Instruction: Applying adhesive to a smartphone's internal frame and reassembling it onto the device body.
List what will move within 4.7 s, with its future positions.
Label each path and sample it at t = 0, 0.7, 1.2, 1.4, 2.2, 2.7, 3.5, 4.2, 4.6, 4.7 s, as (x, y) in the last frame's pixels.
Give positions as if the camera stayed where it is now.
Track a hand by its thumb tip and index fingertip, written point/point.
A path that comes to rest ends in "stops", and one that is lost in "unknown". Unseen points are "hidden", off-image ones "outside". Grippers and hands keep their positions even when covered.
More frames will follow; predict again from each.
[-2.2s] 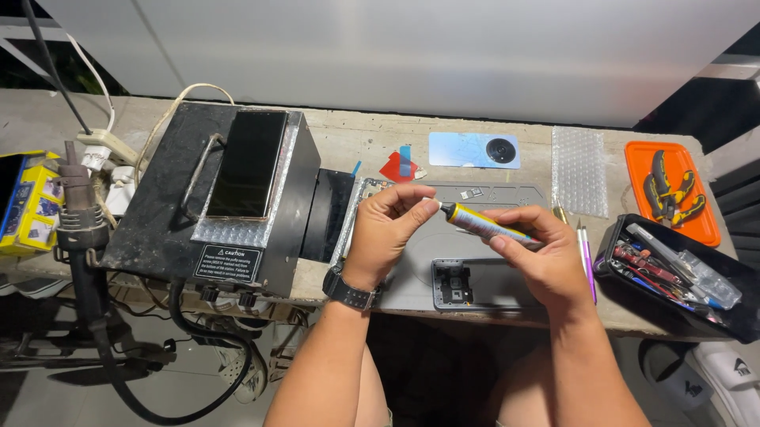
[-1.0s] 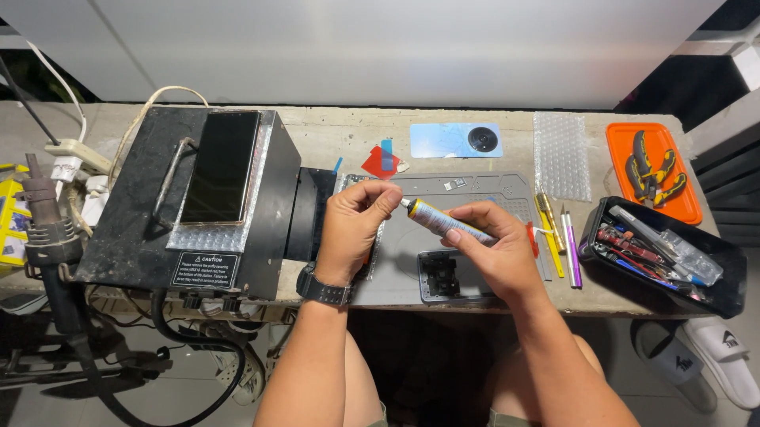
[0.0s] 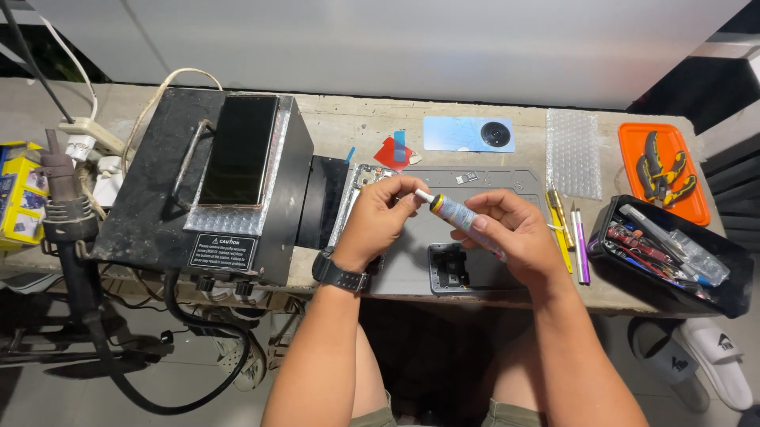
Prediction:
silver-blue adhesive tube: (464, 221) (430, 191) stops
left hand: (421, 195)/(429, 188) (396, 184)/(405, 177) (400, 186)/(410, 179) (402, 185)/(413, 179) (421, 196)/(430, 188) (423, 201)/(434, 196) (405, 203)/(414, 198) (414, 198)/(424, 193) stops
right hand: (474, 221)/(468, 204) (451, 170)/(447, 160) (500, 148)/(494, 136) (499, 142)/(495, 133) (478, 214)/(474, 212) (507, 198)/(506, 195) (504, 195)/(502, 193) (508, 199)/(506, 197) stops

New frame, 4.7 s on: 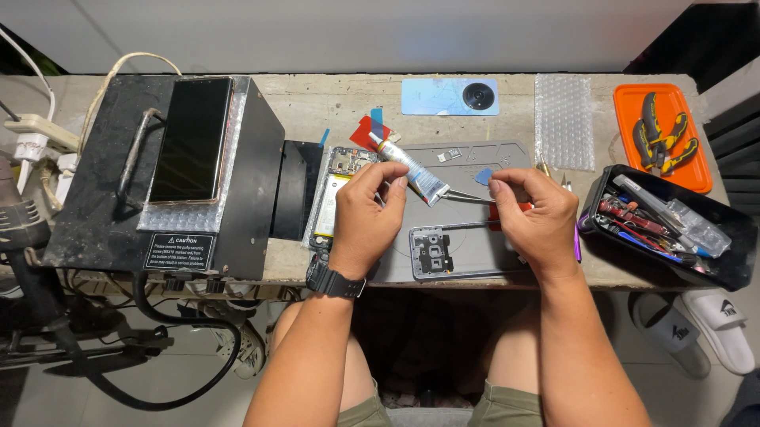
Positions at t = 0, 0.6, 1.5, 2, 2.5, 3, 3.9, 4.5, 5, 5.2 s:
metal tweezers: (470, 197) (470, 197) (470, 197) (470, 197) (470, 197) (470, 197) (470, 197) (470, 197) (466, 198) (485, 192)
left hand: (398, 177)/(407, 170) (391, 179)/(399, 171) (418, 180)/(424, 173) (415, 180)/(421, 169) (405, 182)/(411, 173) (417, 188)/(423, 178) (403, 184)/(409, 175) stops
right hand: (497, 179)/(495, 177) (508, 175)/(504, 175) (522, 180)/(519, 180) (526, 179)/(523, 178) (533, 174)/(526, 170) (583, 189)/(568, 185) (551, 190)/(538, 186) (539, 193)/(526, 186) (473, 203)/(463, 193) (494, 192)/(482, 185)

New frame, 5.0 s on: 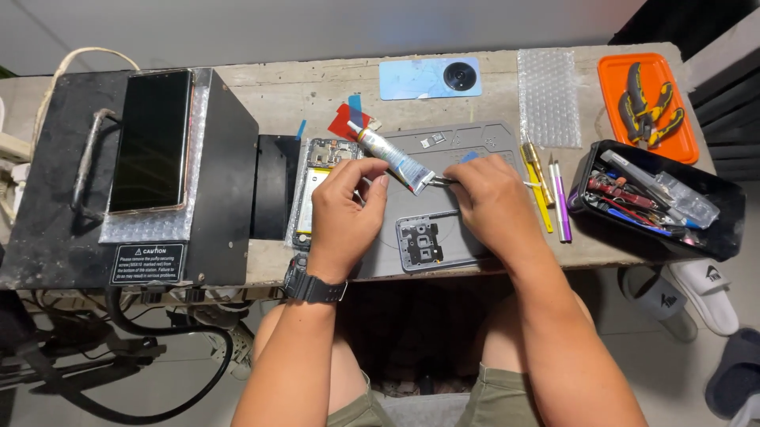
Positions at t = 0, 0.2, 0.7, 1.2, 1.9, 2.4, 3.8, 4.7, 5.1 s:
metal tweezers: (449, 181) (468, 174) (481, 168) (495, 173) (421, 245) (420, 241) (414, 232) stops
left hand: (380, 177)/(387, 167) (382, 176)/(385, 167) (370, 170)/(373, 160) (410, 235)/(415, 196) (414, 272)/(398, 219) stops
right hand: (457, 185)/(446, 176) (477, 173)/(464, 167) (492, 173)/(479, 160) (504, 179)/(498, 175) (429, 252)/(426, 251) (428, 246)/(426, 248) (426, 241)/(420, 243) stops

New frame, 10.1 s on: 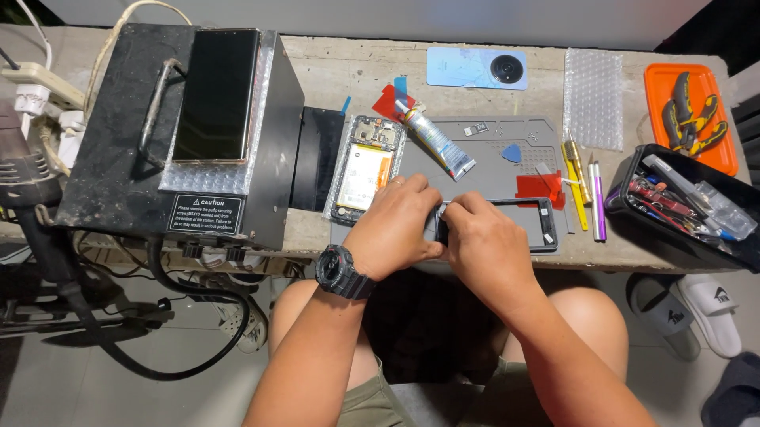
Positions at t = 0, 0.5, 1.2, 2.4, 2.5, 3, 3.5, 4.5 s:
metal tweezers: (443, 209) (443, 208) (452, 218) stops

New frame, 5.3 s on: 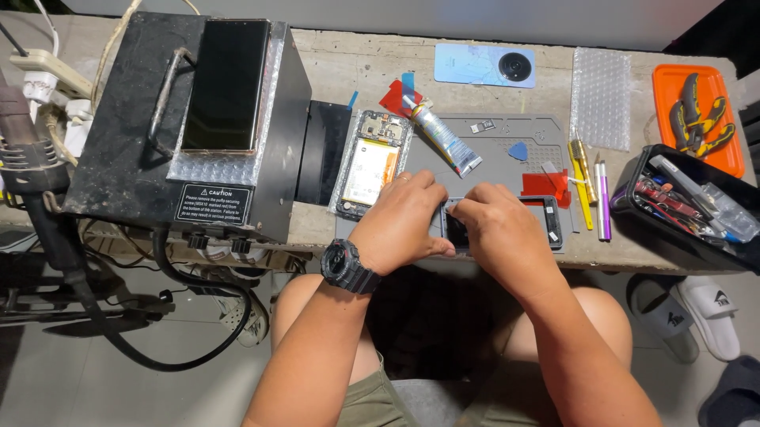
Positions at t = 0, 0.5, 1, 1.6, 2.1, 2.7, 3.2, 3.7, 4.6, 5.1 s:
right hand: (467, 212)/(458, 223) (465, 213)/(460, 221) (461, 212)/(454, 209) (461, 215)/(453, 207) (460, 217)/(452, 206) (465, 217)/(456, 205) (469, 212)/(459, 206) (472, 211)/(462, 202) (469, 214)/(464, 221) (467, 210)/(463, 217)

